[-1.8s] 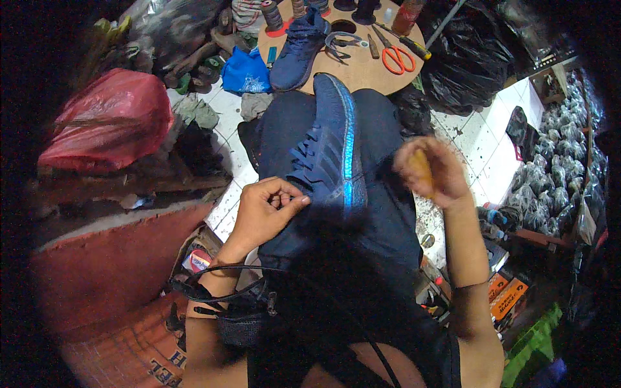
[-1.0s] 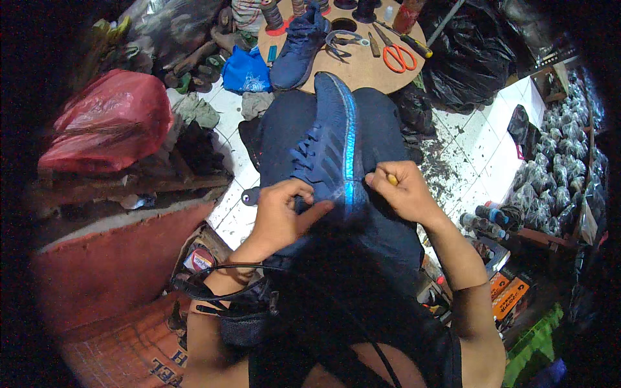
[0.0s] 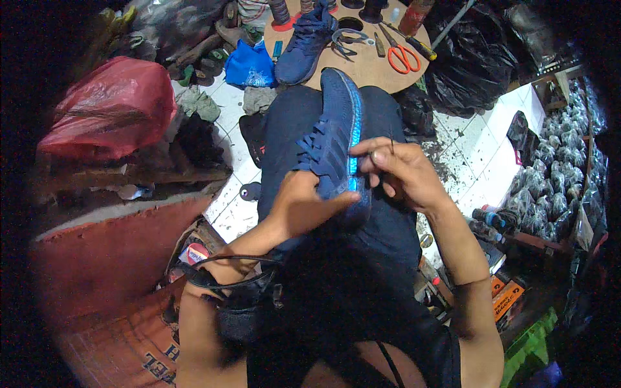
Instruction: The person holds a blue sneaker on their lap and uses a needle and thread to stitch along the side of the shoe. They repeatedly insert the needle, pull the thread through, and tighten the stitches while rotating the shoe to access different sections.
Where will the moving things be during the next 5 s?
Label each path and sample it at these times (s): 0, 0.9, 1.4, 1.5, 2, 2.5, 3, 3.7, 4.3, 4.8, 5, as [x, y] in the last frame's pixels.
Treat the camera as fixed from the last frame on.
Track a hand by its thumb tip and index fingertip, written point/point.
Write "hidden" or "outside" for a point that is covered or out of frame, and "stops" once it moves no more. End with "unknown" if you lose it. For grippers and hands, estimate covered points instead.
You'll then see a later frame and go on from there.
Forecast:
yellow-handled stitching awl: [390, 167] [390, 178] [388, 177] [388, 177] [388, 161] [385, 175] [384, 174] [381, 173] [483, 130] [526, 153] [418, 178]
thin dark sewing thread: hidden hidden hidden hidden [370, 176] hidden hidden hidden hidden [373, 170] [304, 187]
left hand: [342, 199]/[329, 181] [352, 189]/[338, 171] [358, 187]/[325, 187] [356, 187]/[327, 187] [350, 188]/[340, 175] [353, 187]/[326, 190] [348, 186]/[325, 194] [348, 185]/[342, 164] [343, 186]/[333, 184] [301, 194]/[297, 187] [294, 191]/[285, 190]
right hand: [367, 160]/[361, 169] [392, 188]/[383, 172] [389, 187]/[380, 171] [386, 186]/[381, 173] [385, 171]/[376, 161] [389, 186]/[367, 173] [390, 186]/[370, 172] [374, 177]/[369, 170] [476, 101]/[481, 82] [517, 133]/[524, 127] [402, 181]/[413, 149]

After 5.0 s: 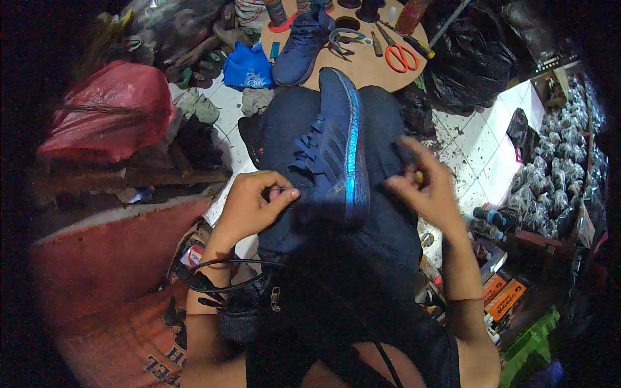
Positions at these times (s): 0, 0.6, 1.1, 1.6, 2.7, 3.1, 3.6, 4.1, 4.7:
yellow-handled stitching awl: [417, 177] [404, 167] [383, 195] [391, 188] [385, 176] [380, 176] [373, 174] [385, 184] [387, 172]
thin dark sewing thread: [303, 188] [283, 191] hidden hidden hidden hidden hidden hidden hidden
left hand: [293, 192]/[284, 191] [258, 197]/[254, 200] [314, 184]/[313, 181] [330, 188]/[331, 183] [332, 190]/[333, 185] [330, 191]/[327, 187] [328, 188]/[325, 185] [329, 190]/[338, 180] [328, 184]/[336, 179]
right hand: [401, 181]/[412, 148] [387, 177]/[394, 168] [380, 202]/[365, 183] [394, 199]/[374, 183] [385, 185]/[371, 180] [377, 186]/[371, 179] [370, 185]/[357, 173] [377, 193]/[369, 181] [373, 182]/[375, 171]

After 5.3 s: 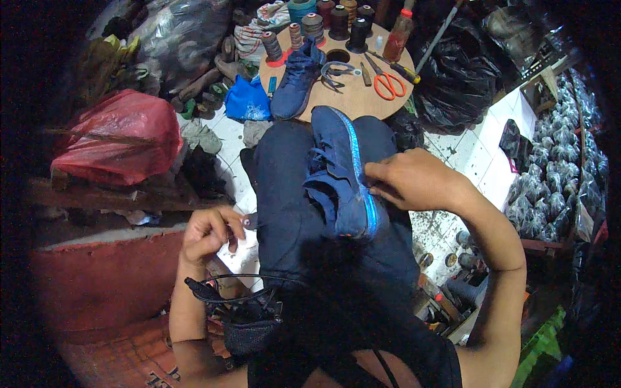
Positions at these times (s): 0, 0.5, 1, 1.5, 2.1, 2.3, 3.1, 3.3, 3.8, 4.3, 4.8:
navy sneaker with bright blue sole stripe: [340, 175] [333, 178] [332, 179] [329, 177] [328, 176] [324, 178] [324, 178] [324, 178] [320, 178] [324, 181] [329, 180]
yellow-handled stitching awl: [388, 180] [377, 193] [377, 195] [382, 184] [371, 191] [415, 170] [393, 220] [382, 211] [366, 204] [411, 200] [372, 218]
thin dark sewing thread: hidden hidden hidden hidden hidden [374, 182] [358, 204] [351, 206] [358, 203] [365, 200] hidden
left hand: [226, 235]/[228, 239] [321, 204]/[324, 208] [322, 215]/[320, 213] [307, 210]/[299, 219] [305, 212]/[293, 219] [300, 215]/[289, 222] [299, 216]/[302, 213] [294, 221]/[287, 217] [226, 240]/[216, 252] [228, 237]/[229, 236] [310, 219]/[302, 219]
right hand: [378, 190]/[376, 180] [371, 194]/[367, 184] [355, 210]/[383, 196] [369, 229]/[395, 195] [368, 241]/[379, 199] [467, 138]/[404, 163] [400, 182]/[384, 196] [365, 196]/[360, 206] [340, 216]/[364, 219] [409, 196]/[401, 185] [372, 228]/[354, 213]

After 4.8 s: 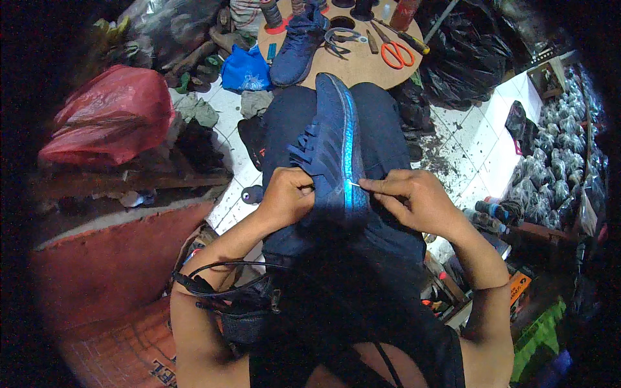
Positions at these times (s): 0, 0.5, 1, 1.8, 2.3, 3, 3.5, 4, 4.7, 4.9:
yellow-handled stitching awl: [383, 191] [392, 181] [390, 178] [377, 184] [388, 190] [391, 158] [385, 167] [397, 156] [389, 163] [389, 167]
left hand: [314, 191]/[306, 191] [325, 194]/[315, 196] [330, 191]/[326, 192] [336, 191]/[334, 190] [322, 196]/[319, 196] [310, 187]/[301, 191] [300, 195]/[287, 205] [300, 193]/[289, 203] stops
right hand: [382, 201]/[363, 185] [395, 190]/[374, 183] [387, 189]/[374, 185] [377, 191]/[365, 181] [375, 194]/[380, 183] [378, 211]/[397, 165] [379, 222]/[389, 172] [381, 212]/[407, 163] [370, 214]/[387, 164] [370, 201]/[377, 173]

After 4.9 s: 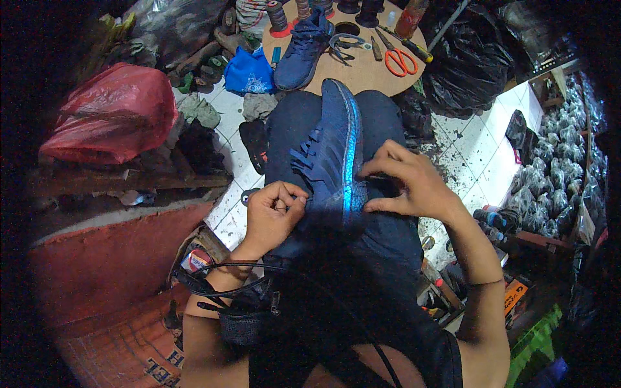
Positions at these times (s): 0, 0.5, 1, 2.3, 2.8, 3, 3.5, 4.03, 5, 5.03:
yellow-handled stitching awl: [390, 176] [417, 192] [509, 154] [378, 209] [377, 210] [377, 209] [424, 187] [387, 212] [394, 199] [394, 198]
thin dark sewing thread: hidden [380, 191] [388, 174] hidden hidden hidden [383, 185] hidden hidden hidden
left hand: [302, 199]/[291, 207] [302, 191]/[294, 199] [220, 185]/[215, 188] [311, 208]/[303, 207] [289, 242]/[271, 253] [285, 241]/[269, 253] [260, 226]/[260, 226] [321, 204]/[313, 205] [331, 204]/[326, 204] [331, 205]/[326, 204]
right hand: [370, 209]/[377, 181] [391, 225]/[411, 201] [503, 131]/[502, 140] [359, 169]/[351, 183] [355, 172]/[351, 186] [354, 171]/[351, 186] [418, 172]/[408, 165] [382, 215]/[369, 202] [386, 206]/[376, 204] [387, 206]/[377, 204]

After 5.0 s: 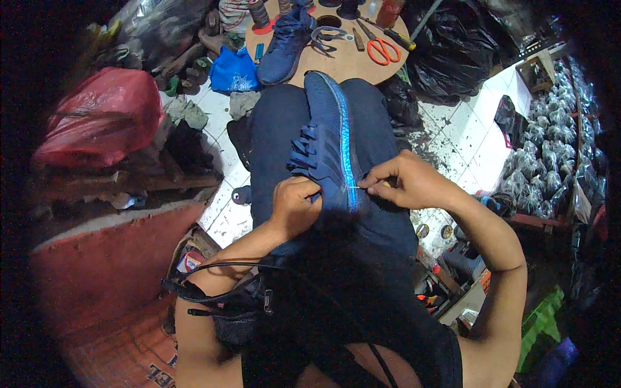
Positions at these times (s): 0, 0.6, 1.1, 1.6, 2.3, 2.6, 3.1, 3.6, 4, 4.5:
yellow-handled stitching awl: [382, 182] [371, 181] [376, 165] [411, 172] [367, 161] [369, 160] [370, 162] [410, 131] [464, 147] [379, 191]
thin dark sewing thread: hidden hidden hidden [367, 174] [344, 172] [343, 166] [344, 168] [364, 124] [277, 186] hidden
left hand: [320, 194]/[315, 194] [327, 191]/[327, 188] [326, 185]/[324, 183] [299, 182]/[297, 180] [283, 186]/[276, 192] [281, 189]/[273, 196] [280, 192]/[272, 199] [272, 192]/[264, 198] [229, 177]/[228, 180] [294, 190]/[290, 188]
right hand: [375, 191]/[365, 190] [369, 192]/[358, 181] [373, 175]/[366, 155] [381, 194]/[419, 188] [371, 216]/[380, 163] [365, 217]/[379, 177] [361, 219]/[380, 171] [446, 75]/[398, 103] [477, 114]/[458, 111] [377, 142]/[367, 165]

